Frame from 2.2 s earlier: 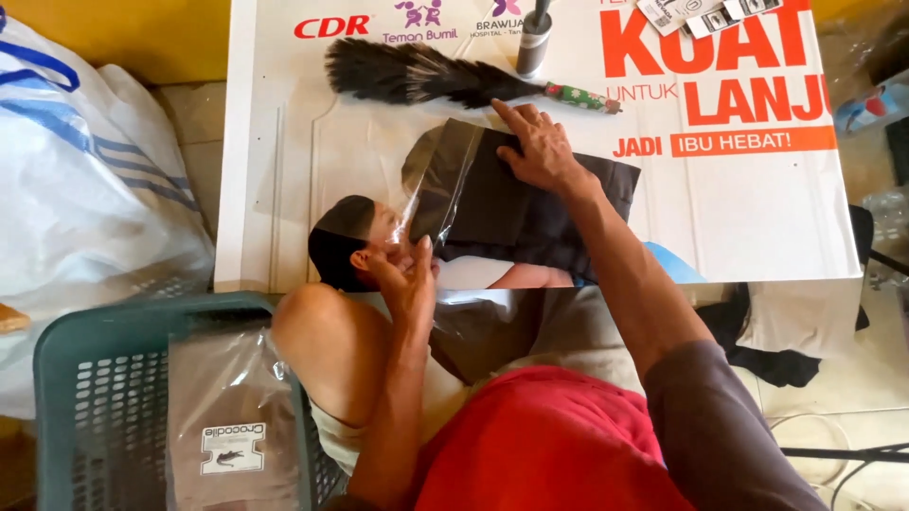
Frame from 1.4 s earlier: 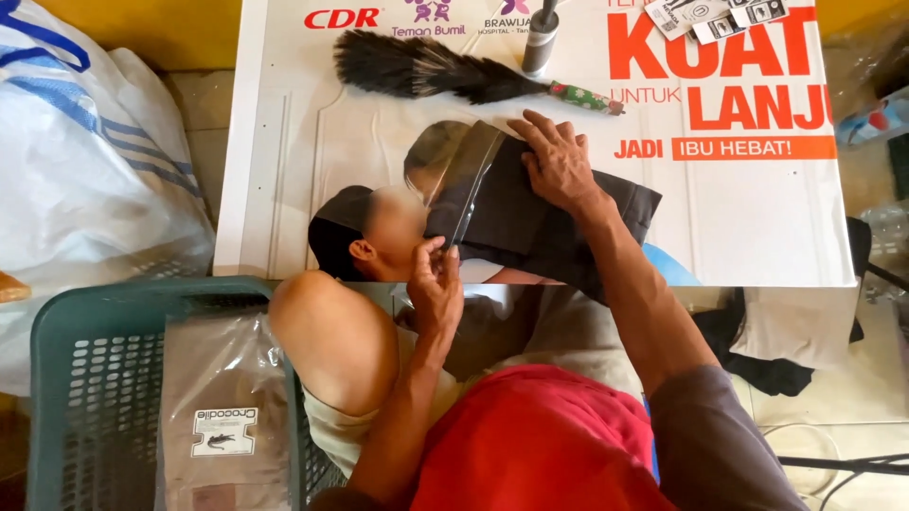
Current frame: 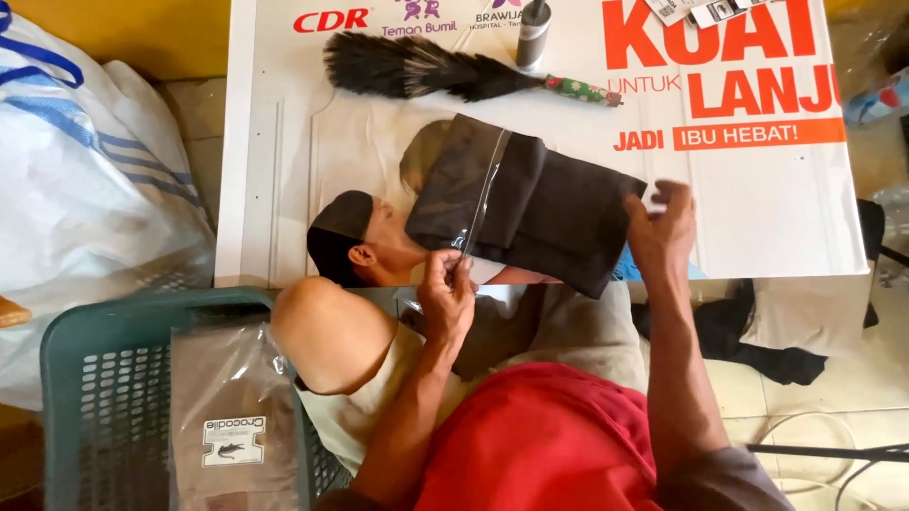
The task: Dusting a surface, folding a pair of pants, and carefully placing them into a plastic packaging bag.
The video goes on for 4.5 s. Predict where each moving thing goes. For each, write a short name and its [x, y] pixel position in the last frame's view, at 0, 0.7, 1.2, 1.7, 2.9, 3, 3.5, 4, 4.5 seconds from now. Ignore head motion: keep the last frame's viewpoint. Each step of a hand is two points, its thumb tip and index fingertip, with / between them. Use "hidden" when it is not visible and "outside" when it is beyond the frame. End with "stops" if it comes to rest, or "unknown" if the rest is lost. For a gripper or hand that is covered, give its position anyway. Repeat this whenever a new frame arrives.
folded dark pants: [525, 203] [498, 209] [504, 210] [506, 212] [431, 179] [426, 178] [462, 186] [444, 187] [443, 193]
clear plastic packaging bag: [412, 173] [392, 187] [421, 187] [435, 185] [416, 178] [411, 177] [455, 183] [444, 190] [443, 198]
left hand: [466, 261]/[462, 255] [466, 269]/[453, 253] [470, 275]/[462, 259] [479, 263]/[444, 233] [507, 196]/[496, 155] [507, 198]/[498, 157] [577, 245]/[568, 193] [575, 268]/[573, 193] [432, 244]/[405, 251]
right hand: [625, 198]/[658, 183] [491, 178]/[478, 127] [510, 150]/[518, 143] [597, 190]/[633, 165] [504, 195]/[522, 180] [501, 194]/[517, 179] [561, 224]/[578, 223] [546, 209]/[532, 208] [547, 216]/[547, 233]

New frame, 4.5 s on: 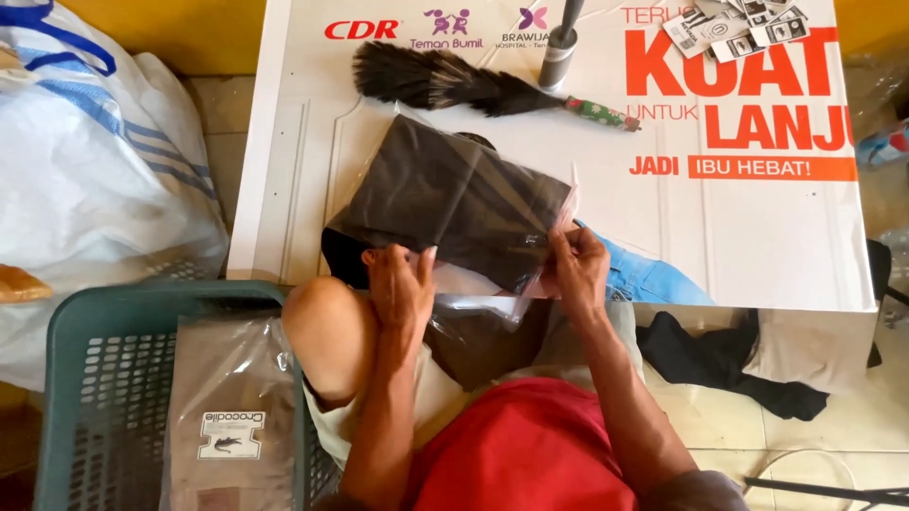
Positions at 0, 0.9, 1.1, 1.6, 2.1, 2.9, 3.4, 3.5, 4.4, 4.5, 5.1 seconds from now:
folded dark pants: [454, 202] [474, 201] [480, 202] [476, 201] [493, 201] [491, 207] [487, 209] [485, 211] [480, 205] [479, 205] [472, 209]
clear plastic packaging bag: [454, 206] [471, 208] [477, 209] [476, 207] [492, 207] [491, 214] [488, 216] [485, 216] [484, 209] [482, 209] [475, 212]
left hand: [439, 251]/[411, 255] [416, 225]/[367, 215] [406, 211]/[369, 216] [397, 221]/[386, 224] [419, 239]/[374, 217] [483, 253]/[421, 223] [457, 262]/[428, 249] [450, 261]/[428, 248] [540, 311]/[542, 302] [536, 306]/[536, 296] [532, 312]/[543, 296]
right hand: [555, 232]/[554, 249] [580, 235]/[578, 248] [549, 252]/[563, 265] [541, 258]/[547, 288] [587, 229]/[614, 198] [594, 219]/[638, 199] [491, 270]/[498, 234] [537, 268]/[546, 240] [564, 295]/[571, 278] [555, 295]/[562, 284] [532, 312]/[533, 275]

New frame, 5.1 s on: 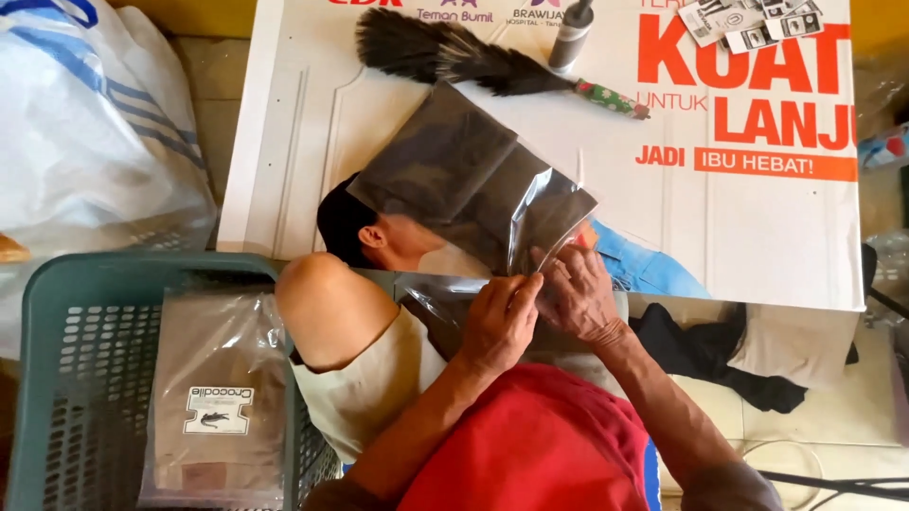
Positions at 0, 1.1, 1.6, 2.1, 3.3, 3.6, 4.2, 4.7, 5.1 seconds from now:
folded dark pants: [473, 182] [467, 178] [461, 185] [472, 157] [510, 162] [510, 160] [506, 150] [504, 140] [511, 159]
clear plastic packaging bag: [476, 185] [467, 190] [460, 196] [479, 165] [513, 169] [512, 169] [507, 158] [504, 150] [512, 170]
left hand: [533, 289]/[545, 273] [475, 260]/[432, 241] [438, 236]/[401, 229] [559, 165]/[524, 109] [481, 216]/[457, 184] [482, 242]/[462, 209] [479, 261]/[468, 226] [468, 250]/[460, 213] [471, 266]/[467, 224]
right hand: [531, 290]/[533, 251] [473, 280]/[464, 235] [472, 275]/[464, 231] [552, 225]/[521, 204] [606, 245]/[585, 242] [613, 271]/[602, 263] [530, 223]/[550, 180] [523, 214]/[546, 170] [557, 211]/[572, 183]

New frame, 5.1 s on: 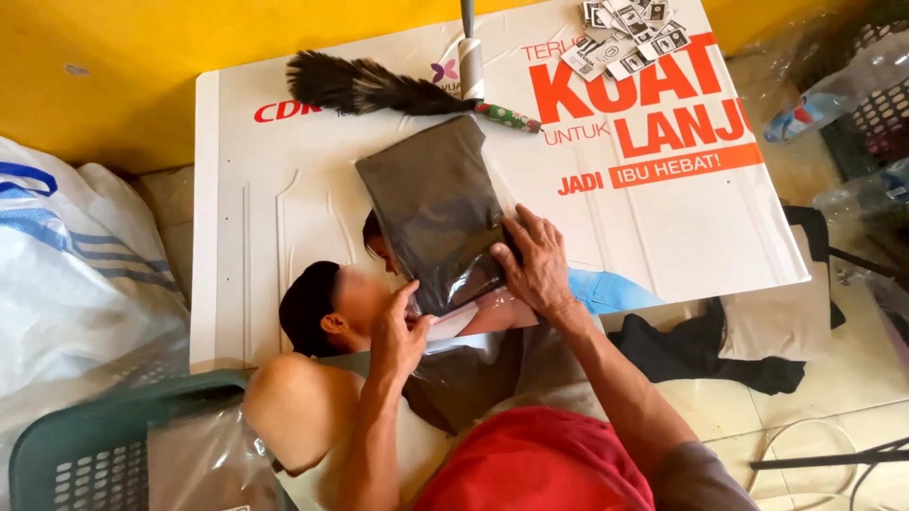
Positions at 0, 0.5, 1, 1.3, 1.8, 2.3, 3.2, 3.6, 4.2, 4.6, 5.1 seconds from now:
white card with trousers picture: [589, 57] [589, 57] [589, 57] [567, 45] [544, 51] [528, 38] stops
left hand: [430, 317]/[417, 280] [431, 305]/[406, 268] [419, 288]/[390, 268] [417, 287]/[391, 267] [418, 285]/[392, 267] [418, 286]/[391, 268] [419, 289]/[394, 271] [417, 291]/[391, 272] [419, 301]/[395, 285] stops
right hand: [489, 249]/[499, 219] [547, 156]/[561, 126] [549, 102]/[571, 67] [541, 104]/[549, 77] [537, 105]/[540, 82] [524, 101]/[532, 72] [541, 50]/[572, 24] [528, 58]/[565, 20] [520, 52]/[563, 20] [513, 52]/[552, 10] [517, 47]/[561, 9]

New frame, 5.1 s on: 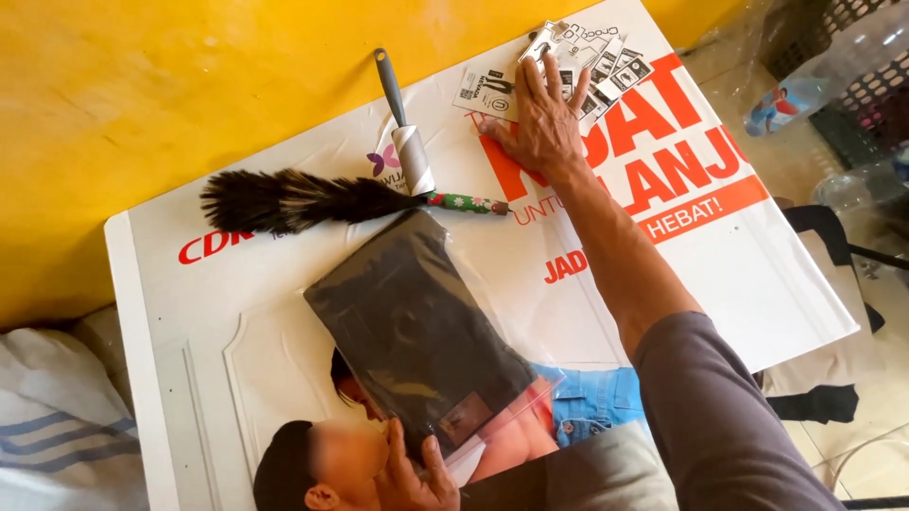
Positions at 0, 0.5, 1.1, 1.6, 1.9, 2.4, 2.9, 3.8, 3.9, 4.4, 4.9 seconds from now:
folded dark pants: [416, 331] [414, 340] [424, 362] [423, 364] [421, 377] [425, 389] [419, 372] [416, 369] [417, 367] [419, 366] [419, 405]
clear plastic packaging bag: [425, 339] [422, 349] [432, 371] [430, 374] [430, 388] [434, 400] [426, 382] [424, 378] [426, 376] [427, 376] [426, 414]
white Crocodile label card: hidden [537, 163] [568, 310] [590, 363] [595, 446] outside [576, 486] [553, 476] [554, 479] outside [504, 460]
left hand: [432, 443]/[399, 429] [433, 445]/[398, 430] [435, 461]/[401, 450] [447, 463]/[397, 458] [503, 495]/[457, 479] outside/[539, 494] [521, 485]/[493, 456] [486, 464]/[486, 461] [481, 462]/[482, 459] [474, 454]/[478, 454] [478, 486]/[473, 490]
right hand: [479, 123]/[521, 67] [497, 201]/[505, 168] [604, 329]/[594, 318] [607, 369]/[640, 344] [604, 460]/[618, 436] outside/[584, 500] [598, 503]/[592, 486] outside/[570, 475] outside/[570, 478] outside/[571, 481] [502, 457]/[520, 442]

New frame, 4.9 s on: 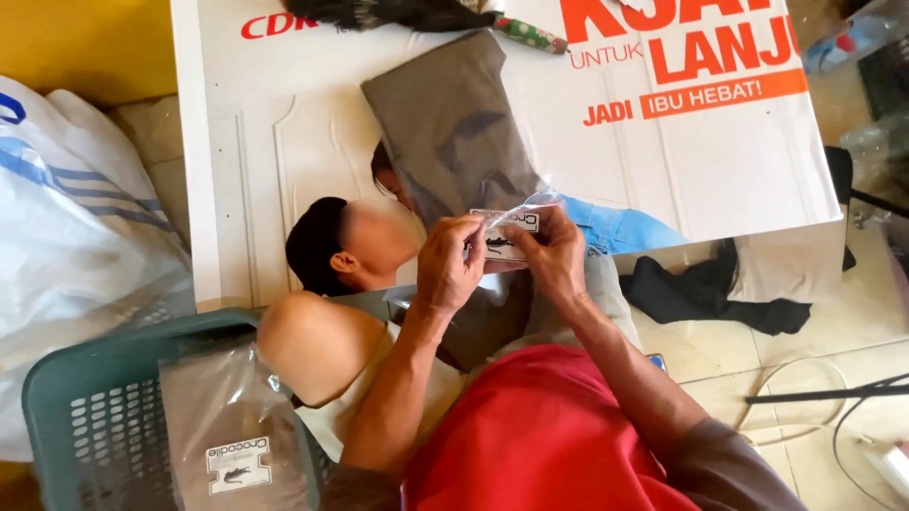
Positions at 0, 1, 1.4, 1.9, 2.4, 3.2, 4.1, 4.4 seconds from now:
white Crocodile label card: [504, 234] [464, 191] [459, 174] [451, 179] [453, 179] [455, 179] [463, 135] [460, 133]
left hand: [484, 223]/[481, 220] [495, 232]/[493, 233] stops
right hand: [503, 229]/[521, 222] [464, 250]/[453, 203] [444, 212]/[444, 176] [438, 205]/[438, 154] [430, 207]/[435, 153] [453, 224]/[451, 186] [449, 195]/[460, 154] [470, 178]/[461, 157]

